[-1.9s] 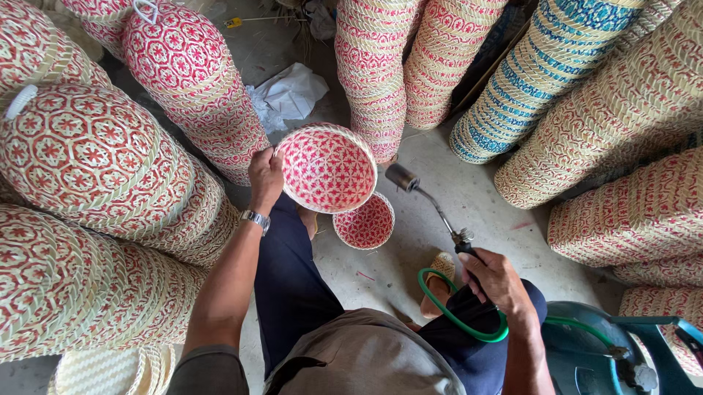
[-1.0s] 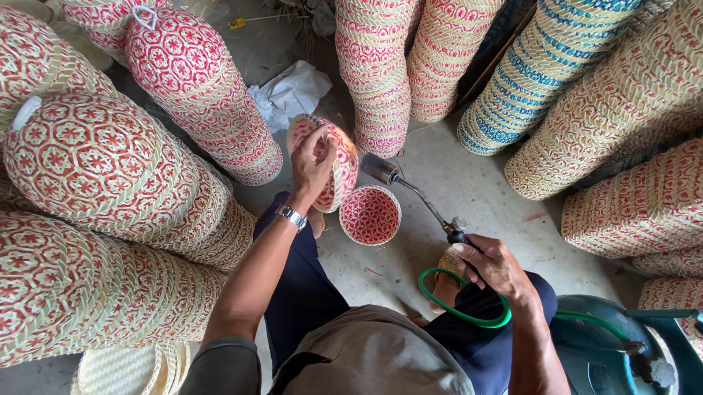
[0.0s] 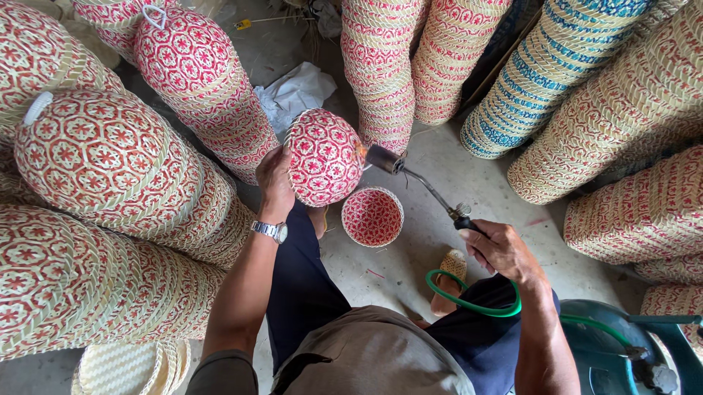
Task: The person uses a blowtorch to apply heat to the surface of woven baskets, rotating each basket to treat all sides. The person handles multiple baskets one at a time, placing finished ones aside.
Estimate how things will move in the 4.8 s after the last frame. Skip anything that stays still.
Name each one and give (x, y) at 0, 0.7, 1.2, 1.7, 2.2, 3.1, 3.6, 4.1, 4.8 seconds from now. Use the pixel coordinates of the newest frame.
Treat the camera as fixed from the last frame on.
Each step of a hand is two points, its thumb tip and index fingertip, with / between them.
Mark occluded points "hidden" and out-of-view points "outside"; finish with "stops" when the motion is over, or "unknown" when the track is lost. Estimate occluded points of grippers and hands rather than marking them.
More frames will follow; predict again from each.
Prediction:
gas blowtorch with green hose: (449, 210) (463, 200) (448, 207) (464, 208) (451, 203) (445, 187) (470, 193) (443, 215) (475, 193)
red-patterned woven dome basket: (324, 157) (323, 148) (326, 145) (321, 138) (321, 141) (337, 151) (324, 143) (307, 133) (203, 20)
left hand: (287, 151)/(288, 146) (268, 159)/(275, 151) (277, 161)/(289, 152) (262, 142)/(267, 133) (283, 143)/(286, 138) (308, 154)/(310, 145) (274, 144)/(275, 138) (262, 154)/(267, 145) (179, 63)/(181, 51)
right hand: (463, 232)/(469, 248) (476, 222)/(483, 243) (459, 231)/(466, 249) (478, 229)/(480, 250) (461, 224)/(469, 243) (462, 210)/(466, 222) (484, 214)/(490, 235) (458, 235)/(461, 248) (479, 221)/(474, 237)

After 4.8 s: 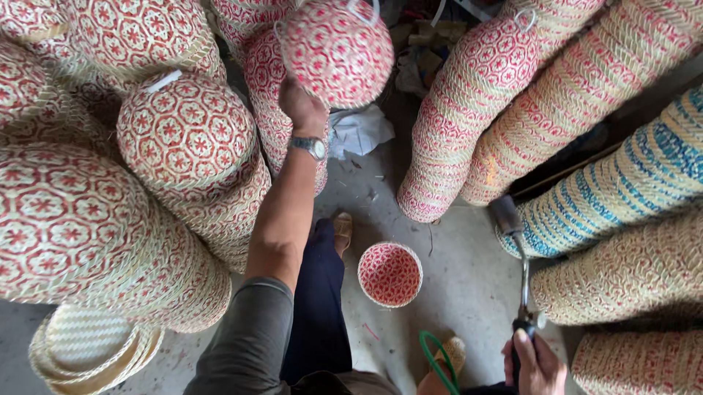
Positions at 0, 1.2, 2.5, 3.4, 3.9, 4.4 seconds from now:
gas blowtorch with green hose: (524, 302) (487, 287) (502, 257) (483, 255) (475, 251) (473, 253)
red-patterned woven dome basket: (338, 53) (287, 38) hidden hidden (317, 60) (317, 60)
red-patterned woven dome basket: (390, 274) (390, 274) (401, 249) (422, 235) (438, 251) (425, 274)
left hand: (290, 72)/(296, 63) (315, 67)/(262, 32) (424, 244)/(413, 243) (418, 262)/(419, 259) (438, 271)/(437, 269) (433, 276)/(434, 270)
right hand: (520, 333)/(507, 345) (485, 315)/(479, 329) (494, 280)/(492, 292) (474, 279)/(480, 285) (439, 272)/(466, 282) (438, 273)/(469, 280)

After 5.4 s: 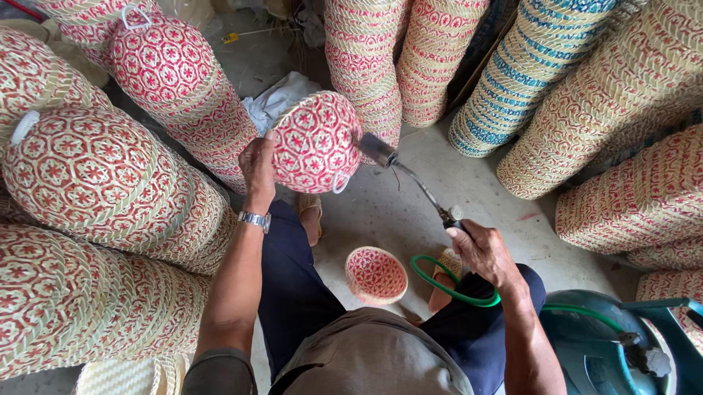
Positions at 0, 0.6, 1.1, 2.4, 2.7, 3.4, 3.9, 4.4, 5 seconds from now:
gas blowtorch with green hose: (438, 207) (443, 207) (434, 211) (427, 210) (421, 192) (442, 208) (436, 190) (435, 178) (423, 166)
red-patterned woven dome basket: (314, 143) (302, 142) (296, 128) (307, 140) (323, 156) (318, 146) (303, 139) (308, 140) (351, 167)
left hand: (269, 136)/(268, 158) (236, 135)/(246, 123) (237, 147)/(259, 130) (273, 143)/(281, 155) (298, 161)/(308, 166) (267, 149)/(272, 142) (318, 178)/(319, 165) (320, 201)/(329, 190) (367, 225)/(370, 215)
right hand: (449, 230)/(459, 243) (453, 226)/(464, 241) (446, 232)/(455, 246) (437, 231)/(446, 241) (432, 216)/(440, 219) (453, 222)/(459, 244) (447, 210)/(459, 224) (443, 197)/(454, 215) (405, 197)/(427, 196)

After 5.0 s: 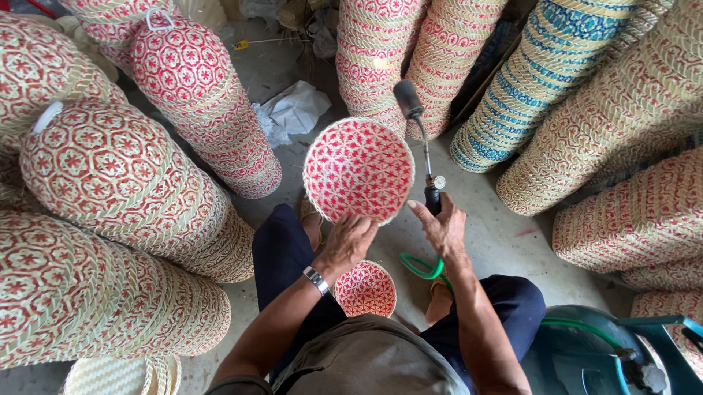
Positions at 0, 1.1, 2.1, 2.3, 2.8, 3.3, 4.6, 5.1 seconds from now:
gas blowtorch with green hose: (428, 173) (411, 215) (390, 235) (380, 223) (405, 235) (422, 228) (447, 226) (441, 226)
red-patterned woven dome basket: (358, 172) (368, 195) (320, 153) (334, 158) (306, 150) (317, 157) (333, 171) (346, 160)
left hand: (371, 230)/(374, 220) (331, 213)/(334, 205) (311, 199)/(297, 187) (319, 202)/(304, 186) (300, 195)/(288, 183) (292, 190)/(290, 178) (313, 140)/(316, 126) (345, 152)/(342, 136)
right hand: (410, 203)/(431, 203) (425, 242)/(423, 234) (402, 258)/(407, 253) (389, 245)/(394, 240) (420, 286)/(415, 263) (435, 254)/(437, 255) (460, 248)/(464, 268) (452, 246)/(456, 265)

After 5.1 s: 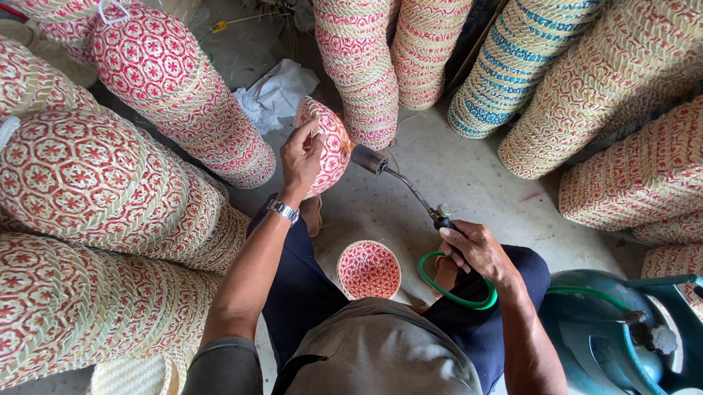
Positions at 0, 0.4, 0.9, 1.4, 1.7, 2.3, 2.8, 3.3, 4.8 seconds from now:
gas blowtorch with green hose: (429, 210) (437, 201) (446, 197) (427, 201) (431, 212) (419, 211) (441, 186) (435, 203) (440, 198)
red-patterned woven dome basket: (324, 147) (326, 150) (314, 148) (314, 146) (315, 142) (307, 137) (322, 156) (315, 145) (104, 38)
left hand: (322, 139)/(317, 121) (300, 140)/(301, 129) (261, 142)/(264, 131) (263, 156)/(270, 147) (268, 159)/(274, 149) (277, 150)/(278, 138) (275, 158)/(280, 145) (293, 158)/(293, 148) (82, 85)/(80, 74)
right hand: (442, 230)/(448, 250) (449, 222)/(453, 241) (456, 214)/(461, 236) (441, 223)/(447, 241) (442, 234)/(446, 252) (431, 234)/(438, 253) (454, 204)/(457, 225) (445, 223)/(447, 242) (446, 219)/(443, 225)

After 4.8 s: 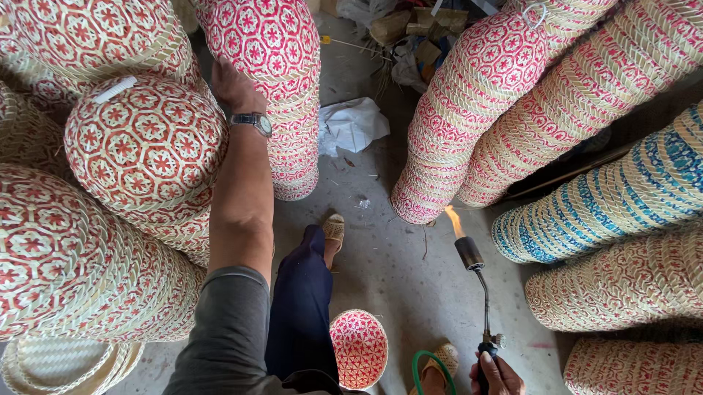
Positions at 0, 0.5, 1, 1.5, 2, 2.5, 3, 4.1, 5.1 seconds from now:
gas blowtorch with green hose: (487, 327) (501, 329) (519, 320) (513, 312) (502, 298) (485, 307) (439, 298) (479, 308) (494, 344)
red-patterned woven dome basket: (357, 349) (357, 349) (357, 349) (357, 349) (380, 335) (413, 241) (432, 247) (433, 244) (403, 227)
left hand: (220, 60)/(223, 49) (274, 63)/(223, 47) (382, 259)/(378, 240) (356, 325)/(350, 288) (364, 320)/(354, 314) (388, 254)/(385, 246) (396, 263)/(393, 246) (396, 264)/(389, 241) (378, 264)/(373, 242)
right hand: (485, 354)/(476, 356) (497, 350)/(486, 351) (509, 348)/(503, 346) (500, 340)/(494, 340) (493, 326)/(490, 333) (482, 333)/(474, 349) (442, 326)/(441, 339) (478, 341)/(473, 354) (484, 376)/outside

